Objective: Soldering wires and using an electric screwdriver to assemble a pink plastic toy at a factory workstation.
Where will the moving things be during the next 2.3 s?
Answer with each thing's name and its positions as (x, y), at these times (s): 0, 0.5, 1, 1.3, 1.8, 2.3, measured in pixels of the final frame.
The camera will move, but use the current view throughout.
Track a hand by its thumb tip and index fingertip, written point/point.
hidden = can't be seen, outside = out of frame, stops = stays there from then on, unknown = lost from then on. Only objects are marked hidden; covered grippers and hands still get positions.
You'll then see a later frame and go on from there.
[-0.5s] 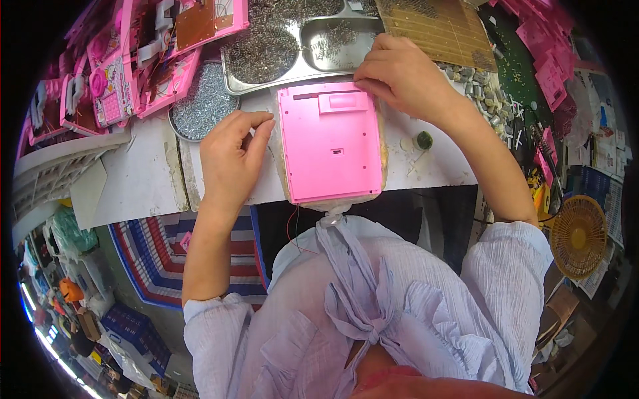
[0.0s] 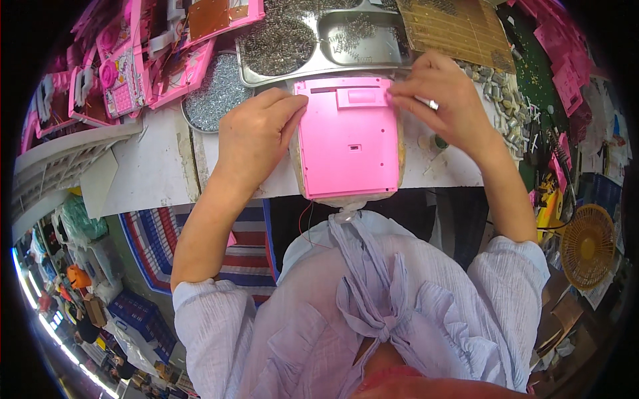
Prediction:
left hand: (299, 109)/(302, 99) (323, 135)/(320, 129) (370, 171)/(380, 158) (322, 152)/(327, 136) (212, 110)/(207, 106) (211, 118)/(210, 124)
right hand: (398, 103)/(397, 93) (387, 135)/(380, 121) (418, 133)/(410, 114) (427, 118)/(421, 103) unknown

